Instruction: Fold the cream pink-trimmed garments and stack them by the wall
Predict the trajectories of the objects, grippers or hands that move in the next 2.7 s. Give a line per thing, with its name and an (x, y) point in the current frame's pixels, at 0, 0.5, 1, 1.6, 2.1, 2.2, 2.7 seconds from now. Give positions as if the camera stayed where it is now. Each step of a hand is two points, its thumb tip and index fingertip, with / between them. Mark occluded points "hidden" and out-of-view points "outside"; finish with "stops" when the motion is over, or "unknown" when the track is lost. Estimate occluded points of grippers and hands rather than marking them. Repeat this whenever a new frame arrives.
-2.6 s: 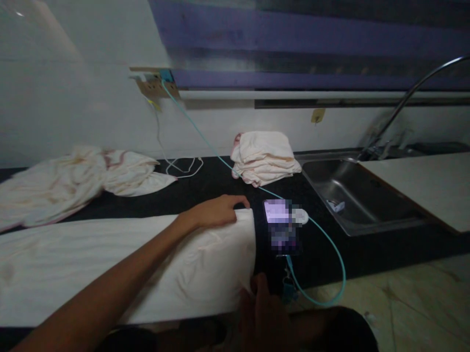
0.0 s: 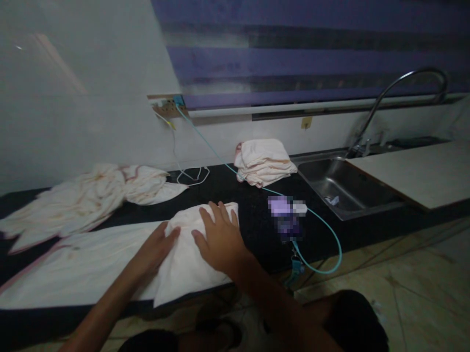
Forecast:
left hand: (185, 227)/(183, 224) (161, 240)/(159, 227) (175, 244)/(177, 233) (230, 224)/(248, 214) (255, 211)/(251, 212) (259, 215)/(251, 206) (251, 220)/(253, 205)
right hand: (196, 237)/(204, 214) (199, 238)/(207, 219) (214, 236)/(218, 217) (247, 249)/(250, 245) (252, 246)/(248, 239) (254, 246)/(250, 239) (254, 251)/(245, 246)

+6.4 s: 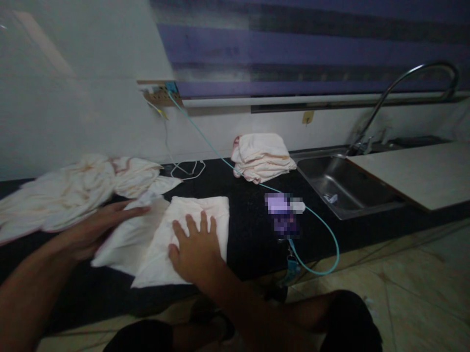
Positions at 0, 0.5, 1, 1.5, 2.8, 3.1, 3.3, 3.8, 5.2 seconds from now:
cream pink-trimmed garment: (167, 240) (189, 242) (219, 235) (220, 242) (267, 138) (265, 143) (265, 153) (263, 151) (265, 147)
right hand: (169, 246)/(176, 222) (182, 246)/(184, 230) (208, 251)/(200, 233) (232, 296)/(215, 260) (276, 117)/(282, 116) unknown

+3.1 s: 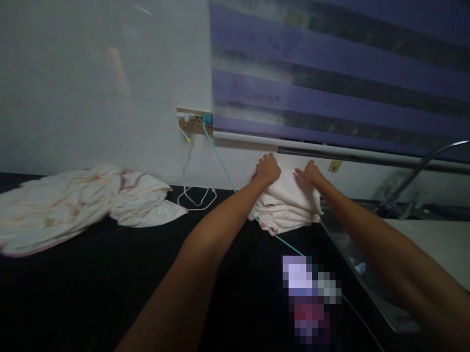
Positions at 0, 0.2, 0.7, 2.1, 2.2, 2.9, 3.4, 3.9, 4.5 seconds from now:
cream pink-trimmed garment: (290, 186) (287, 195) (285, 193) (292, 190) stops
left hand: (280, 168)/(275, 160) (286, 182)/(287, 177) (278, 182)/(278, 178) (207, 321)/(200, 333) (207, 319)/(201, 332) (207, 319)/(200, 331) (206, 322)/(198, 337) (181, 318)/(166, 348) (164, 261)/(164, 247)

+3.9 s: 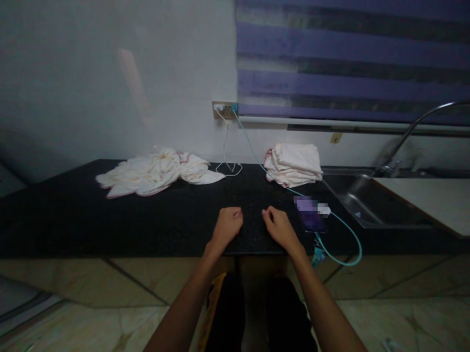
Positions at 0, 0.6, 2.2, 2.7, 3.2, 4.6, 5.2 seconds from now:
cream pink-trimmed garment: (198, 170) (198, 170) (203, 204) (221, 209) (233, 216) (240, 239) (246, 242)
left hand: (238, 214)/(235, 222) (220, 196)/(217, 191) (245, 211)/(238, 208) (250, 213)/(244, 225) (240, 205)/(240, 213) (245, 217)/(243, 218) (246, 226)/(246, 225)
right hand: (264, 212)/(266, 222) (263, 214)/(275, 224) (270, 217)/(262, 213) (266, 223)/(255, 210) (258, 225)/(252, 221) (261, 222)/(257, 218) (263, 221)/(263, 229)

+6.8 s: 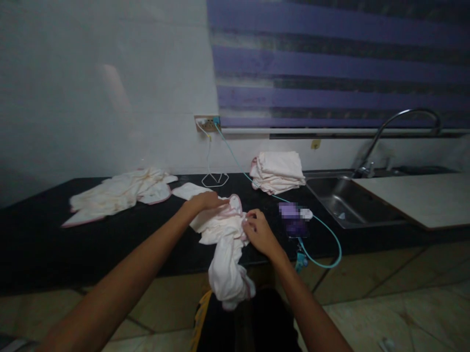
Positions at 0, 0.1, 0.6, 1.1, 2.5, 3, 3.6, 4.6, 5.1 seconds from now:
cream pink-trimmed garment: (225, 238) (226, 238) (224, 230) (212, 235) (223, 247) (225, 245) (226, 241) (226, 246) (225, 257)
left hand: (230, 208)/(218, 211) (231, 217)/(219, 216) (221, 178)/(223, 179) (217, 204)/(213, 194) (232, 193)/(232, 182) (208, 218)/(204, 231) (214, 220)/(215, 221) (208, 216)/(203, 220) (185, 186)/(182, 187)
right hand: (244, 224)/(243, 230) (244, 225)/(244, 224) (232, 241)/(236, 213) (257, 215)/(255, 220) (233, 238)/(236, 227) (242, 225)/(240, 230) (231, 248)/(226, 232) (244, 254)/(249, 238) (257, 256)/(253, 237)

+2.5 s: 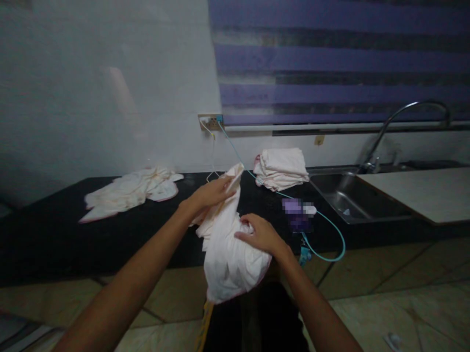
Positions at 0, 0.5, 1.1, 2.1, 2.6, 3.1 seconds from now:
cream pink-trimmed garment: (229, 242) (231, 239) (232, 236) (232, 241) (232, 250) (218, 265)
left hand: (237, 190)/(236, 179) (214, 214)/(211, 227) (220, 216)/(221, 217) (215, 212)/(209, 216) (193, 183)/(189, 184) (209, 198)/(208, 200)
right hand: (238, 233)/(241, 223) (247, 221)/(245, 225) (237, 242)/(232, 228) (249, 248)/(254, 233) (262, 249)/(258, 232) (242, 233)/(234, 234)

